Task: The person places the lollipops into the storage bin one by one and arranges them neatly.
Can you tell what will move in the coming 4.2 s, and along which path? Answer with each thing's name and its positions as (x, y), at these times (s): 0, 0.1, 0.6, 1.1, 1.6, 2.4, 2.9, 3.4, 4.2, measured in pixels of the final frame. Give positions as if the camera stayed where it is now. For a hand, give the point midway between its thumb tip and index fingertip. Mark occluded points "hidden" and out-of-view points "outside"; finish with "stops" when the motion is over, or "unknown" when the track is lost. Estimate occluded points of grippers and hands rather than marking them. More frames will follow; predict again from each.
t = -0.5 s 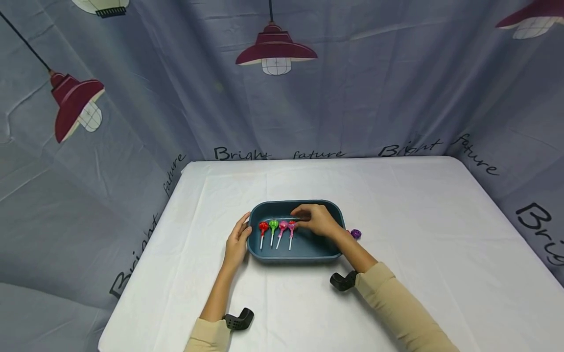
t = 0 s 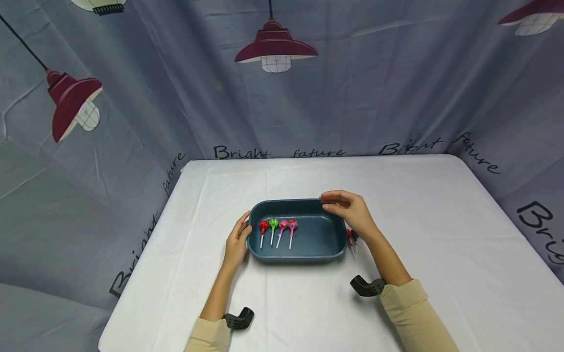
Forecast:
purple lollipop: (355, 238) (355, 238) (355, 238) (355, 238) (356, 236) (358, 221) (331, 213) (306, 214) (303, 228)
right hand: (330, 202) (339, 200) (365, 216) (363, 228) (362, 232) (367, 217) (338, 208) (312, 208) (308, 220)

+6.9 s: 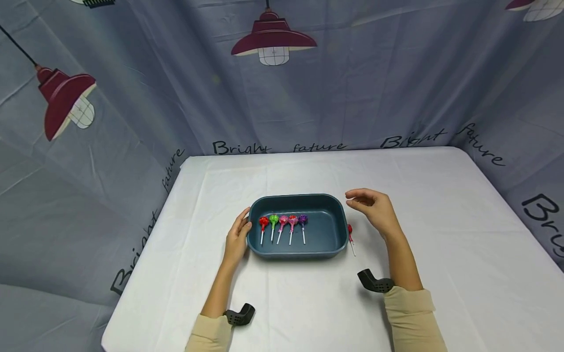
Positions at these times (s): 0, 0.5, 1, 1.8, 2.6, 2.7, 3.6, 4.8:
red lollipop: (351, 235) (351, 235) (350, 233) (353, 233) (352, 208) (348, 205) (312, 215) (312, 222)
right hand: (354, 199) (358, 215) (354, 228) (355, 228) (359, 202) (355, 198) (318, 208) (317, 214)

